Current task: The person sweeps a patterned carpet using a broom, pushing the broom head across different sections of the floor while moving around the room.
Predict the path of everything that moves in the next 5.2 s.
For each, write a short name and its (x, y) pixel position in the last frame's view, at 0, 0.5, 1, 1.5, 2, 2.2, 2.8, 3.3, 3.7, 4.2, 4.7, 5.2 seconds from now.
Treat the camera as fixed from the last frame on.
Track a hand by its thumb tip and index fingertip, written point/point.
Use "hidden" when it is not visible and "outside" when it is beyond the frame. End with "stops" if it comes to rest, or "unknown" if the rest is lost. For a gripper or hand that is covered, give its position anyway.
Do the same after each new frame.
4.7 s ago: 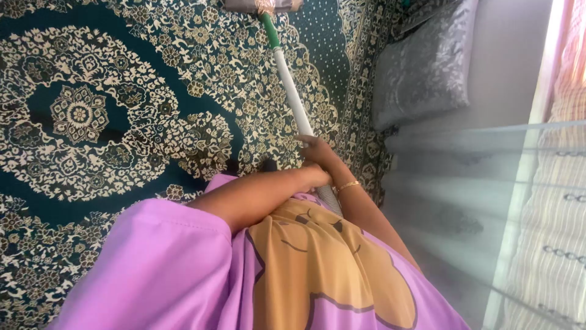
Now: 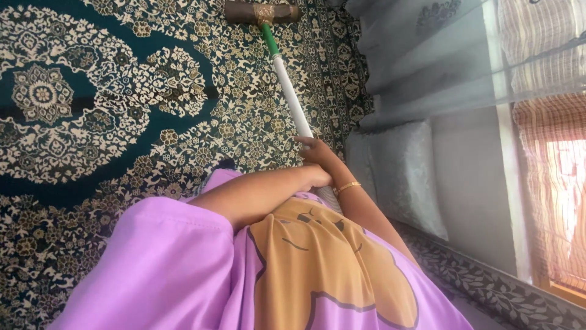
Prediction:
white and green broom with brown head: (289, 93) (309, 120) (317, 139) (312, 149) (282, 162) (269, 170) (261, 184) (271, 213) (271, 234) (272, 259) (270, 280) (242, 281)
right hand: (302, 154)/(295, 140) (319, 179)/(313, 164) (324, 197)/(319, 182) (318, 209)/(311, 193) (278, 224)/(277, 207) (262, 234)/(264, 215) (251, 248)/(252, 228) (255, 278)/(259, 257) (257, 298)/(259, 276) (257, 320)/(260, 298) outside/(254, 317) outside/(218, 324)

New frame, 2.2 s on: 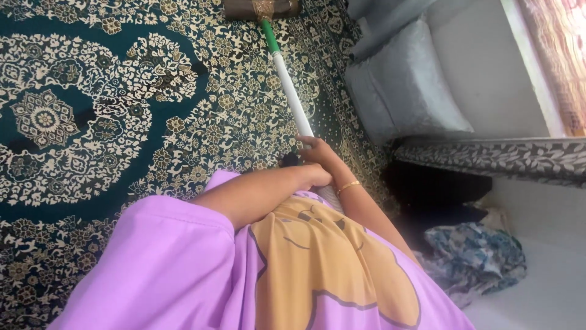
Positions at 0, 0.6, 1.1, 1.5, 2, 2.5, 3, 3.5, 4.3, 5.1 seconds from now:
white and green broom with brown head: (289, 90) (286, 105) (304, 130) (310, 152) (318, 176) (322, 194) (297, 203) (267, 223) (295, 273) (309, 228)
right hand: (302, 153)/(297, 138) (296, 167)/(291, 152) (309, 194)/(305, 178) (316, 213)/(311, 196) (321, 234)/(318, 216) (320, 253)/(317, 234) (288, 268)/(288, 248) (252, 287)/(255, 265) (272, 319)/(281, 295) (264, 275)/(275, 259)

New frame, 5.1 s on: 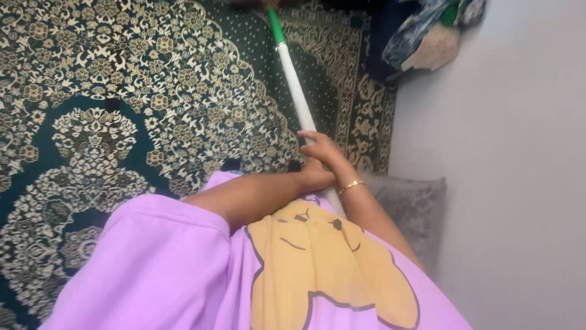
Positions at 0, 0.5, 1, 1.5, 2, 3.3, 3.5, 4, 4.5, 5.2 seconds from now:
white and green broom with brown head: (293, 83) (267, 101) (267, 143) (267, 196) (244, 220) (241, 305) (248, 320) outside outside outside
right hand: (303, 150)/(299, 133) (268, 170)/(263, 156) (272, 212)/(265, 197) (270, 258)/(264, 241) (242, 282)/(239, 264) outside outside outside outside outside

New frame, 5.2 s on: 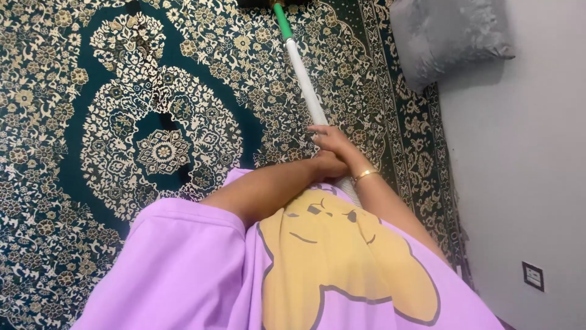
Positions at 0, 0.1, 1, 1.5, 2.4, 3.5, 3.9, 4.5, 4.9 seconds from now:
white and green broom with brown head: (303, 79) (303, 83) (341, 129) (360, 163) (351, 210) (346, 266) (364, 286) (388, 326) outside
right hand: (316, 143)/(308, 130) (317, 146)/(308, 132) (356, 187)/(345, 172) (373, 217)/(363, 202) (364, 264)/(354, 247) (357, 318)/(348, 299) outside/(366, 317) outside outside

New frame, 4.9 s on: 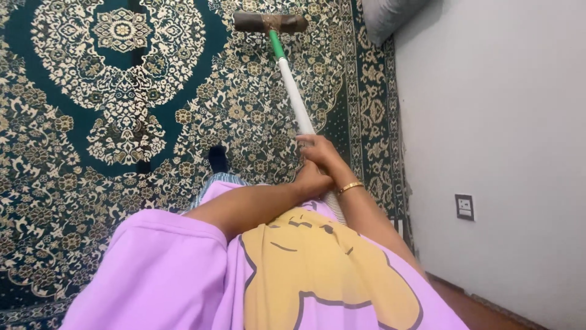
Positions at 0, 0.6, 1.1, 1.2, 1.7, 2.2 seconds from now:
white and green broom with brown head: (295, 96) (239, 0) outside outside outside outside
left hand: (340, 179)/(326, 163) (296, 70)/(274, 60) outside outside outside outside
right hand: (305, 153)/(298, 139) (262, 66)/(256, 54) outside outside outside outside

